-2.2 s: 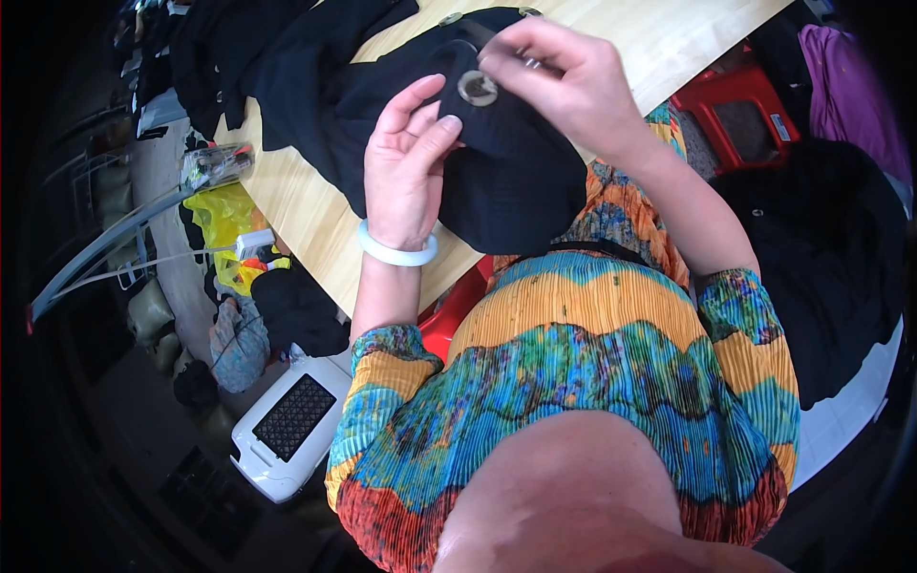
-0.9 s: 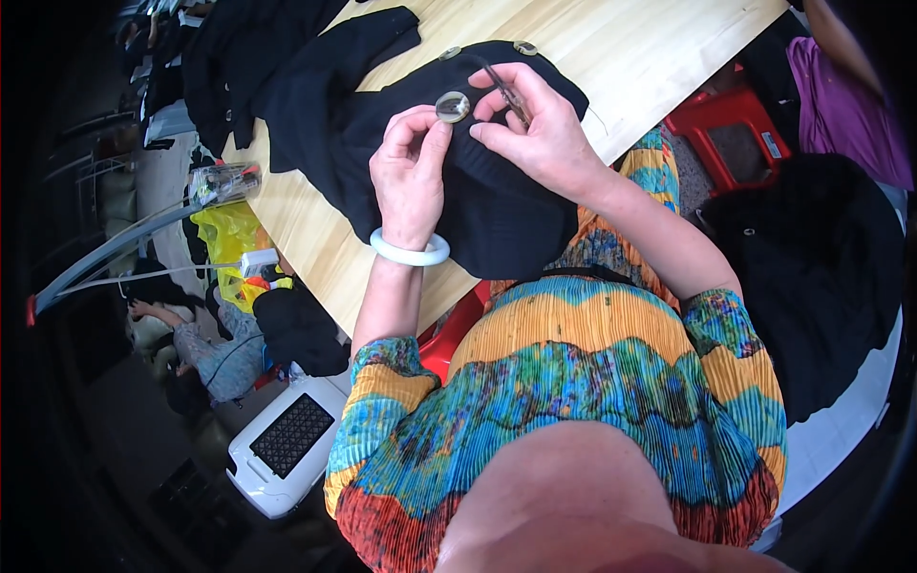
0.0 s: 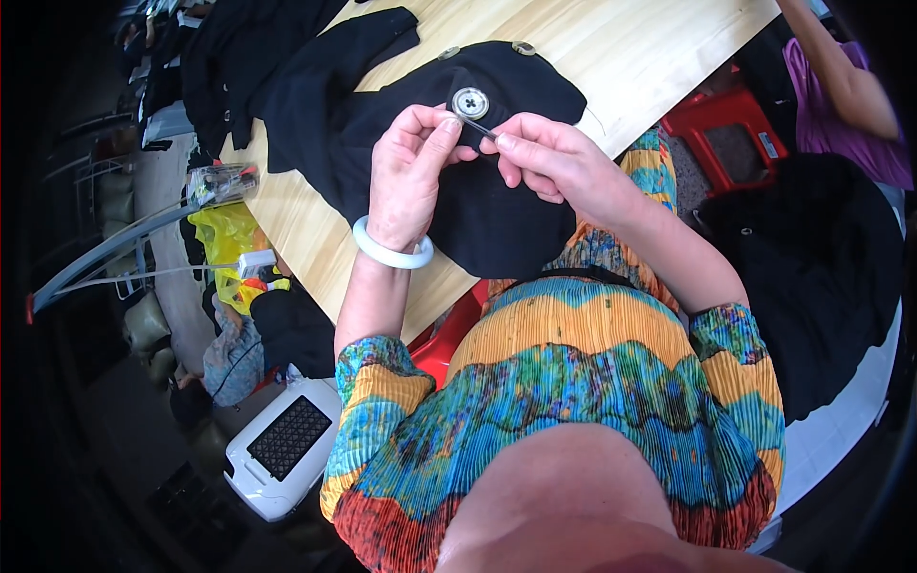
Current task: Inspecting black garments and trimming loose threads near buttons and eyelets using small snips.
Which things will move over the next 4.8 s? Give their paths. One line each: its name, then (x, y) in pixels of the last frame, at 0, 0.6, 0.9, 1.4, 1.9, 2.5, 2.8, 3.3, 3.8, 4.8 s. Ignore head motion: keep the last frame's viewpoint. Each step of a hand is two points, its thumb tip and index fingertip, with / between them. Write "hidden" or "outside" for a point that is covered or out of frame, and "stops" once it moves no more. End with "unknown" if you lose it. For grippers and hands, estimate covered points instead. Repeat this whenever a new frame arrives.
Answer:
small metal thread snips: (480, 129) (474, 147) (530, 134) (529, 146) (579, 96) (590, 160) (567, 191) (531, 218) (578, 94) (297, 13)
black buttoned knit garment: (466, 165) (465, 167) (465, 166) (460, 170) (484, 167) (459, 166) (461, 171) (462, 168) (434, 200) (448, 202)
left hand: (453, 119)/(457, 122) (422, 133)/(432, 136) (415, 155)/(428, 142) (434, 167)/(444, 140) (463, 120)/(473, 109) (332, 119)/(361, 87) (384, 131)/(395, 99) (393, 141)/(408, 112) (246, 304)/(236, 263) (475, 166)/(369, 114)
right hand: (504, 137)/(487, 150) (493, 159)/(482, 156) (509, 157)/(505, 130) (511, 170)/(508, 138) (551, 119)/(547, 91) (592, 185)/(560, 178) (572, 202)/(549, 203) (536, 232)/(511, 225) (553, 94)/(550, 75) (236, 114)/(215, 86)

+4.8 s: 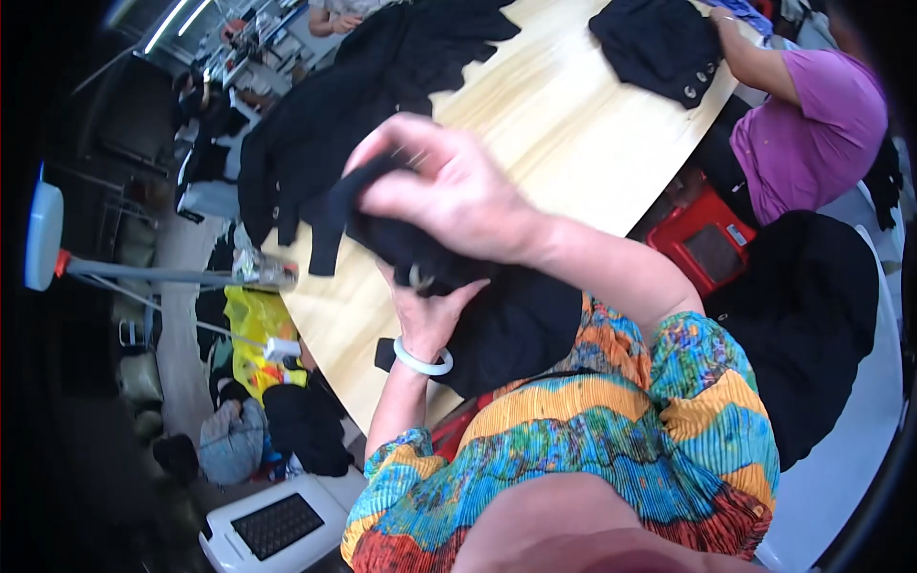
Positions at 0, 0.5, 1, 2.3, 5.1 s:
small metal thread snips: (410, 156) (488, 109) (658, 196) (826, 399) hidden
black buttoned knit garment: (466, 294) (369, 277) (317, 132) (311, 159) (311, 159)
black buttoned knit garment: (800, 315) (800, 315) (800, 315) (786, 331) hidden
left hand: (484, 277)/(409, 230) (276, 261)/(245, 233) outside/(200, 0) (731, 305)/(748, 293) unknown
right hand: (371, 198)/(360, 178) (427, 145)/(419, 100) (637, 198)/(636, 195) (823, 397)/(836, 380) unknown

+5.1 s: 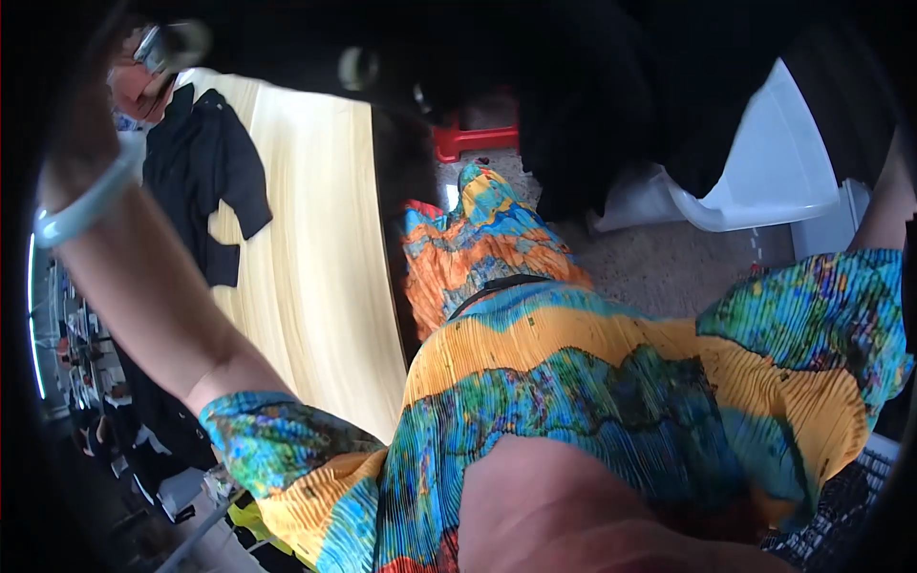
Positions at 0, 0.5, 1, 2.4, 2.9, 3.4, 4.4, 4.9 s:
small metal thread snips: hidden hidden hidden (243, 138) (269, 102) (287, 193) (271, 202) (273, 230)
black buttoned knit garment: hidden hidden (200, 397) (295, 289) (305, 301) (309, 293) (315, 293) (316, 290)

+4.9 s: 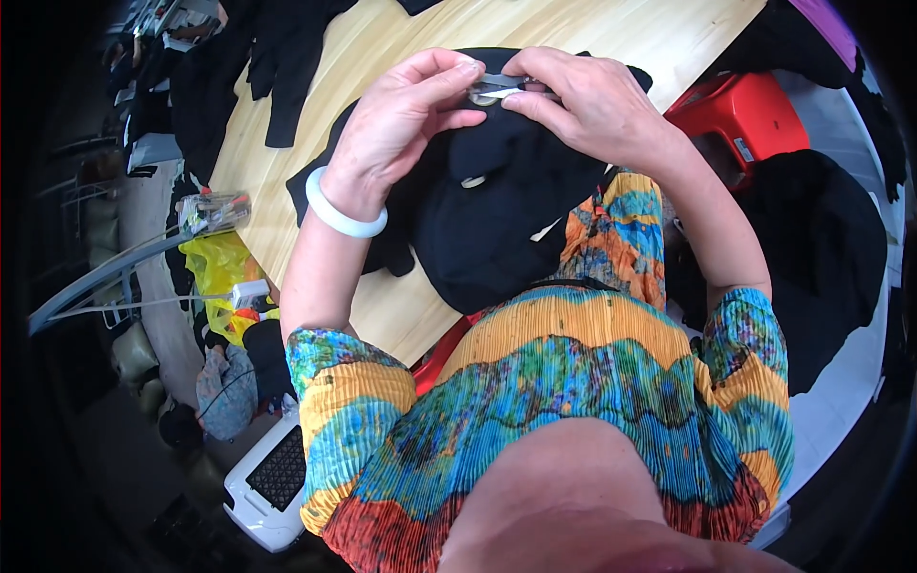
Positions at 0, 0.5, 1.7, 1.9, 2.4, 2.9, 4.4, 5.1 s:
small metal thread snips: (509, 85) (544, 76) (584, 56) (585, 57) (580, 57) (571, 80) (473, 115) (539, 37)
left hand: (470, 61)/(478, 65) (422, 45)/(434, 48) (481, 125)/(470, 94) (503, 144)/(471, 86) (480, 124)/(472, 117) (431, 133)/(440, 136) (430, 113)/(434, 116) (457, 141)/(435, 123)
right hand: (518, 97)/(526, 77) (514, 98)/(502, 56) (576, 47)/(544, 32) (574, 32)/(553, 33) (561, 30)/(578, 41) (540, 22)/(526, 17) (493, 131)/(481, 141) (497, 53)/(485, 7)

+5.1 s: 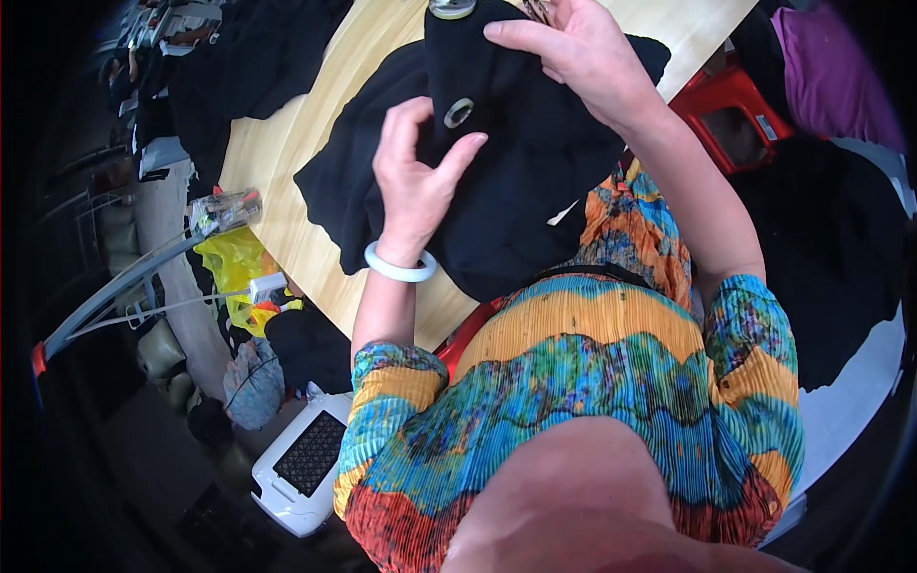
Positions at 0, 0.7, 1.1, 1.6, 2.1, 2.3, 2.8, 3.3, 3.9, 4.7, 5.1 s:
small metal thread snips: (539, 10) (533, 85) (508, 89) (490, 115) (463, 68) (455, 67) (457, 74) (473, 62) (456, 102) (489, 76) (506, 64)
black buttoned knit garment: (487, 165) (471, 164) (475, 165) (477, 167) (475, 175) (469, 172) stops
left hand: (461, 126)/(437, 108) (433, 125)/(437, 95) (449, 130)/(416, 89) (439, 115)/(415, 110) (408, 123)/(401, 111) (401, 119)/(402, 109) (422, 111)/(407, 108) (412, 110)/(415, 108) (418, 95)/(430, 100) (442, 113)/(443, 118) (412, 102)/(424, 103)
right hand: (492, 30)/outside (488, 105)/(482, 41) (485, 108)/(478, 71) (467, 116)/(456, 83) (463, 89)/(400, 61) (442, 102)/(414, 69) (445, 101)/(434, 60) (454, 91)/(456, 51) (482, 109)/(476, 115) unknown

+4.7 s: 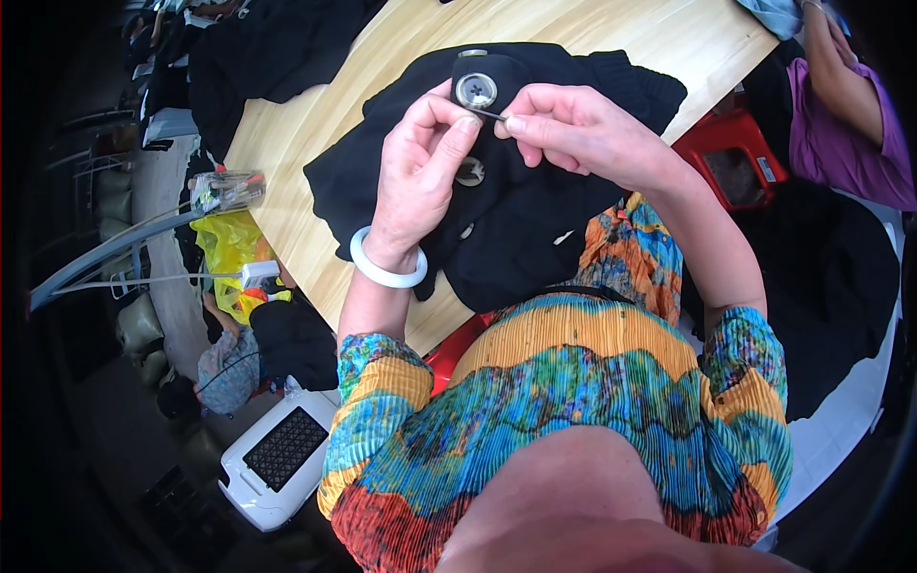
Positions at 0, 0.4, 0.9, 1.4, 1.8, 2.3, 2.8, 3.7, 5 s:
small metal thread snips: (522, 92) (539, 83) (511, 45) (579, 26) (517, 99) (487, 75) (516, 68) (496, 125) outside
black buttoned knit garment: (494, 179) (487, 180) (488, 185) (487, 158) (498, 188) (491, 180) (498, 175) (491, 175) (502, 163)
left hand: (472, 120)/(473, 125) (446, 105)/(457, 108) (463, 181)/(440, 178) (341, 205)/(330, 159) (405, 187)/(422, 155) (464, 156)/(443, 139) (448, 127)/(450, 130) (463, 114)/(469, 119) (360, 20)/(369, 22)

